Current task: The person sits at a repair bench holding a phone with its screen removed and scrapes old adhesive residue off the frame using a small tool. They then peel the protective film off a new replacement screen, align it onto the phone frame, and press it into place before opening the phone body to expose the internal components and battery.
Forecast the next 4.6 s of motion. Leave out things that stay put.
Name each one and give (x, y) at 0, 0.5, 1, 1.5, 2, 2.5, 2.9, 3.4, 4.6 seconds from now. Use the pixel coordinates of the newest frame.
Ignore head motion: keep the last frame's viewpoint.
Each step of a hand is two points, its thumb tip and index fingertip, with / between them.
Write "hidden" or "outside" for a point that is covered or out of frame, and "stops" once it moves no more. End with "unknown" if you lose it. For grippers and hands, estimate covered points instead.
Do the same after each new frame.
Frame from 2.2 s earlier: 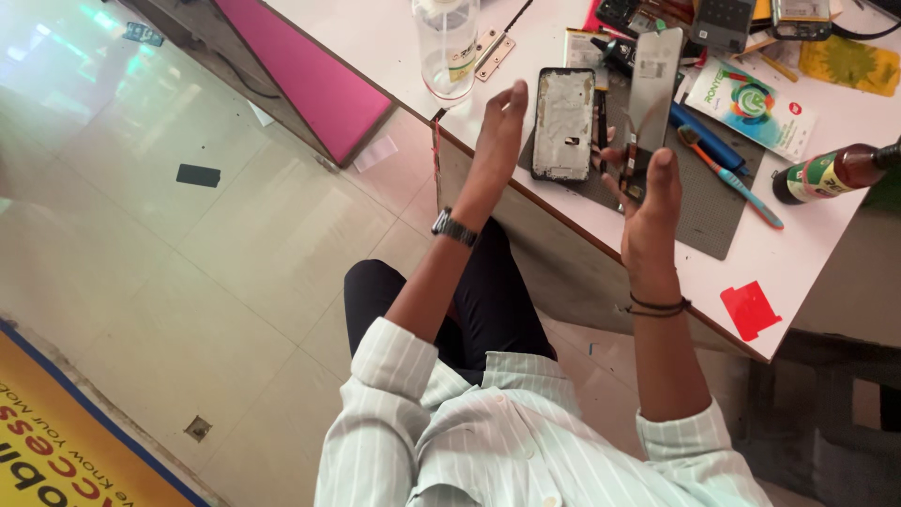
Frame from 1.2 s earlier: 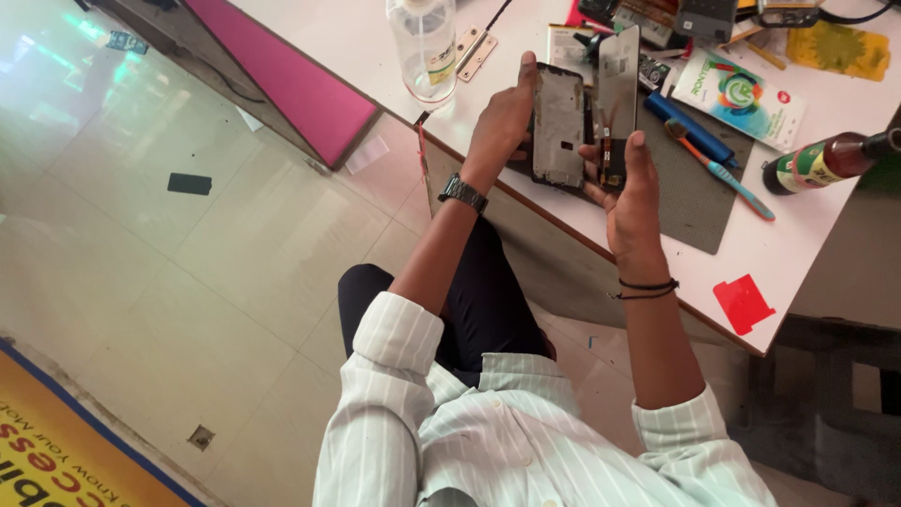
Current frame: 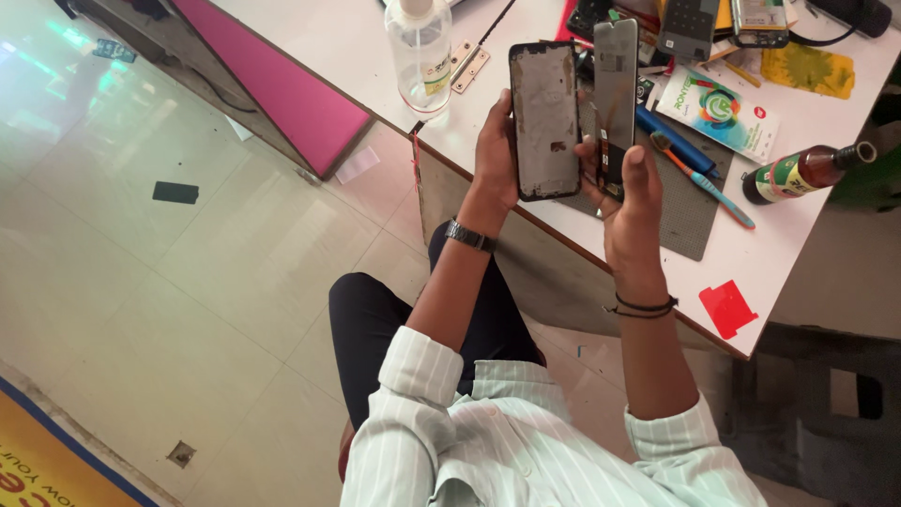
black phone body frame: (545, 120) (537, 117) (536, 111) (539, 116) (534, 114) (553, 122) (554, 131) (527, 149) (539, 164)
replacement screen with green-lettered film: (615, 107) (618, 152) (604, 149) (596, 135) (591, 148) (625, 132) (697, 127) (758, 169) (755, 205)
left hand: (506, 75)/(561, 71) (487, 102)/(529, 80) (488, 107)/(510, 78) (497, 116)/(515, 90) (492, 119)/(508, 87) (511, 128)/(526, 104) (503, 130)/(521, 104) (479, 138)/(518, 102) (491, 144)/(529, 120)
right hand: (641, 151)/(603, 138) (624, 214)/(648, 170) (611, 207)/(636, 162) (602, 198)/(631, 156) (601, 207)/(628, 166) (640, 201)/(633, 147) (725, 206)/(659, 164) (726, 208)/(693, 194) (750, 265)/(723, 233)

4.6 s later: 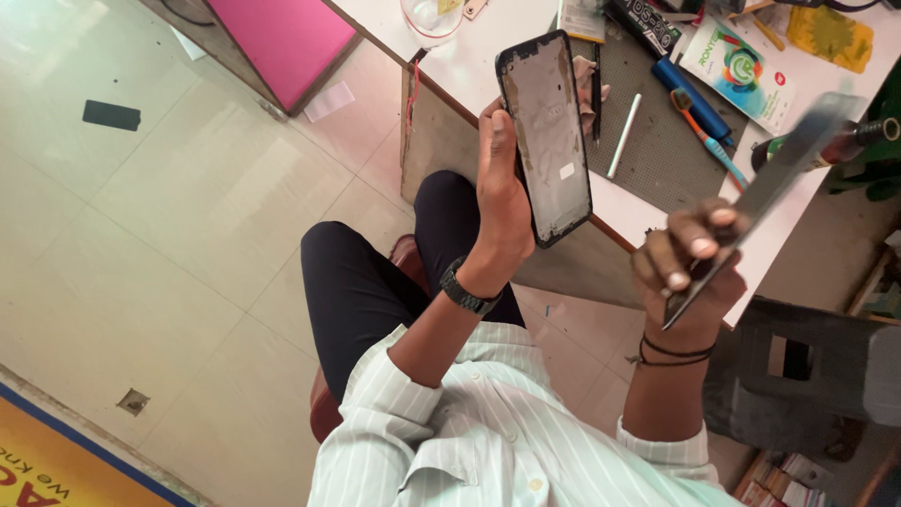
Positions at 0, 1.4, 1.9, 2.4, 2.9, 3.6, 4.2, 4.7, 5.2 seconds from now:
black phone body frame: (545, 138) (591, 128) (588, 146) (587, 159) (586, 164) (575, 160) (554, 165) hidden hidden
replacement screen with green-lettered film: (757, 208) (627, 199) (623, 183) (634, 161) (625, 157) (607, 159) (584, 162) (570, 161) (550, 190)
left hand: (500, 113)/(542, 89) (554, 149)/(572, 127) (556, 153)/(573, 135) (555, 164)/(573, 142) (559, 169)/(581, 148) (553, 172)/(577, 150) (533, 166)/(566, 140) (566, 167)/(559, 139) (508, 164)/(561, 134)
right hand: (740, 267)/(720, 233) (651, 225)/(643, 166) (593, 253)/(663, 169) (591, 238)/(664, 152) (575, 231)/(652, 151) (573, 249)/(644, 156) (555, 250)/(624, 148) (577, 222)/(618, 151) (604, 242)/(608, 231)

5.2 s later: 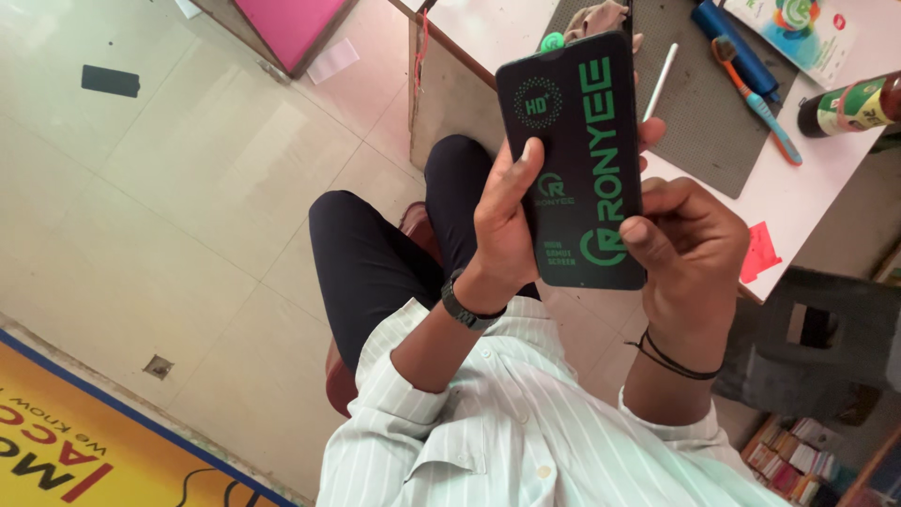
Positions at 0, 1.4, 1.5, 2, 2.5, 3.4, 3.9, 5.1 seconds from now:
black phone body frame: hidden hidden hidden hidden (588, 237) (607, 248) (595, 240) (589, 223)
replacement screen with green-lettered film: (573, 163) (544, 131) (545, 133) (542, 142) (593, 251) (604, 263) (591, 268) (593, 278)
left hand: (529, 135)/(587, 100) (498, 95)/(532, 75) (500, 97)/(535, 79) (507, 135)/(534, 73) (549, 267)/(529, 241) (572, 281)/(547, 254) (562, 284)/(542, 252) (563, 300)/(556, 243)
right hand: (629, 220)/(634, 208) (643, 220)/(608, 211) (615, 231)/(589, 216) (559, 262)/(569, 250) (698, 236)/(682, 184) (693, 259)/(683, 185) (656, 235)/(659, 195) (616, 236)/(615, 183)

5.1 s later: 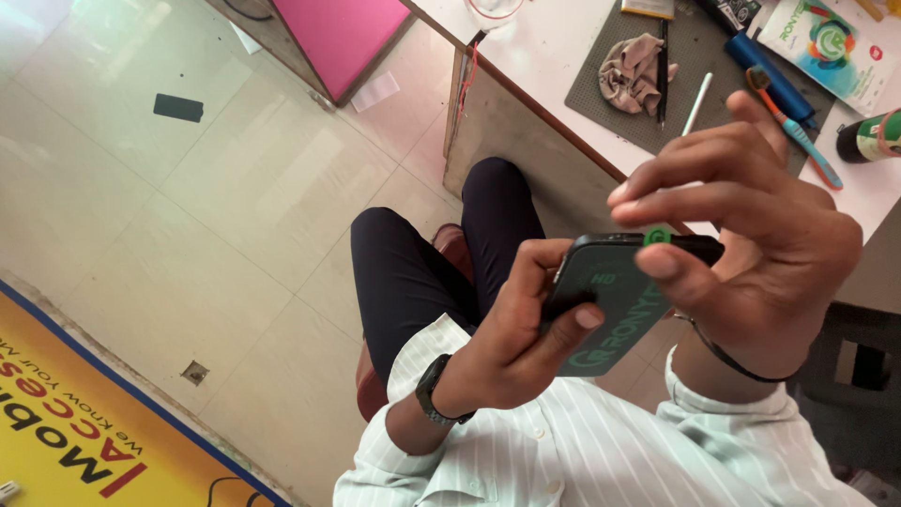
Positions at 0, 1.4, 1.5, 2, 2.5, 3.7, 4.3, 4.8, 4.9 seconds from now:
replacement screen with green-lettered film: (622, 293) (688, 327) (693, 330) (702, 319) (689, 303) (594, 210) (595, 208) stops
left hand: (593, 314)/(587, 261) (678, 306)/(693, 294) (686, 313)/(704, 297) (695, 304)/(713, 283) (685, 282)/(695, 264) (553, 176)/(608, 164) (545, 172)/(593, 158) (565, 168)/(598, 157) (562, 169)/(597, 158)
right hand: (645, 252)/(644, 205) (731, 234)/(750, 245) (738, 237)/(757, 247) (757, 232)/(762, 235) (776, 212)/(768, 213) (638, 275)/(674, 269) (662, 276)/(682, 283) (634, 303)/(639, 305) (623, 310)/(629, 302)

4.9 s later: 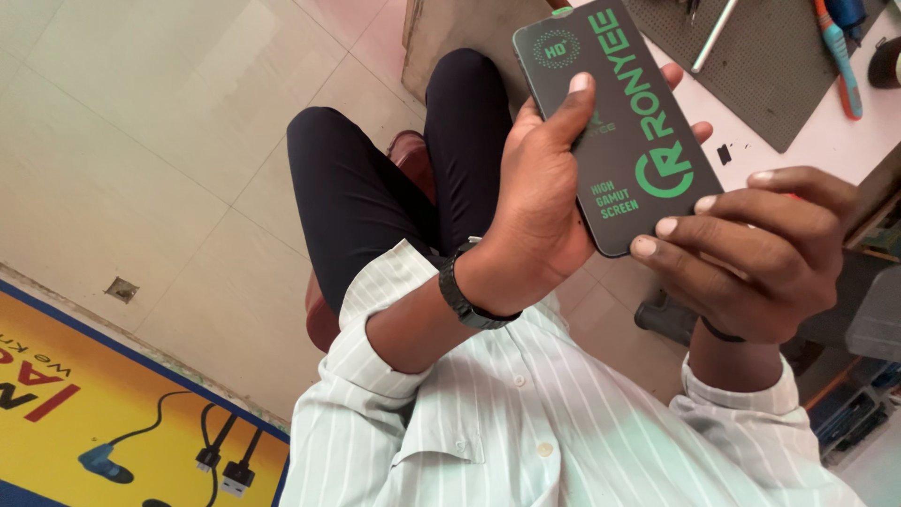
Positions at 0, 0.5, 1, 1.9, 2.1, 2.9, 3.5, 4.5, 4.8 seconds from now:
black phone body frame: hidden (595, 136) (692, 90) (744, 64) (692, 73) (578, 163) (564, 148) (502, 162) (503, 168)
replacement screen with green-lettered film: (618, 124) (622, 117) (702, 81) hidden hidden hidden hidden hidden hidden
left hand: (576, 73)/(620, 60) (578, 77)/(571, 56) (630, 101)/(587, 36) (643, 125)/(593, 77) (600, 180)/(525, 59) (346, 293)/(610, 76) (355, 270)/(606, 59) (402, 135)/(522, 98) (409, 137)/(538, 102)
right hand: (630, 265)/(640, 257) (675, 221)/(702, 222) (775, 197)/(816, 190) (833, 192)/(823, 165) (821, 173)/(791, 133) (583, 191)/(629, 181) (590, 203)/(626, 178) (577, 244)/(568, 236) (561, 227)/(560, 217)

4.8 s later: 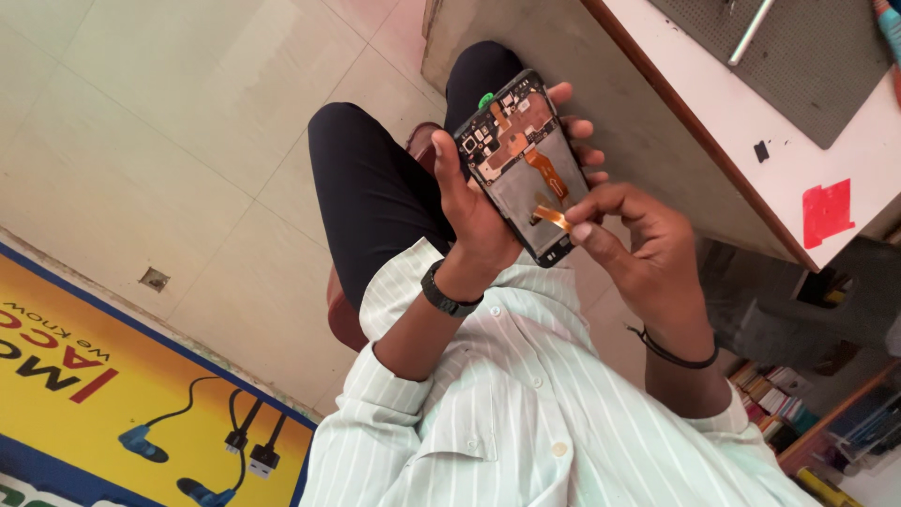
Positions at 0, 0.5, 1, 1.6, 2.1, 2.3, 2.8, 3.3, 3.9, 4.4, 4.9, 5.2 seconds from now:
black phone body frame: (521, 168) (514, 145) (532, 135) (538, 155) (562, 220) (557, 231) (557, 251) (546, 172) (538, 164) (553, 185) (574, 182) (589, 189)
replacement screen with green-lettered film: hidden hidden hidden hidden (577, 197) (569, 206) (571, 219) hidden hidden hidden hidden hidden
left hand: (425, 136)/(557, 99) (383, 127)/(534, 68) (392, 117)/(529, 43) (424, 152)/(513, 76) (459, 194)/(456, 158) (450, 201)/(451, 166) (398, 222)/(448, 177) (462, 132)/(482, 101) (470, 116)/(543, 85) (504, 134)/(565, 115) (570, 175)/(561, 148) (582, 180)/(576, 128)
right hand: (579, 227)/(579, 218) (633, 190)/(609, 177) (644, 195)/(633, 186) (651, 209)/(662, 189) (700, 279)/(748, 230) (688, 293)/(733, 253) (686, 291)/(727, 270) (654, 216)/(650, 204) (635, 234)/(639, 189) (533, 219)/(613, 141) (550, 205)/(593, 132) (572, 207)/(591, 169)

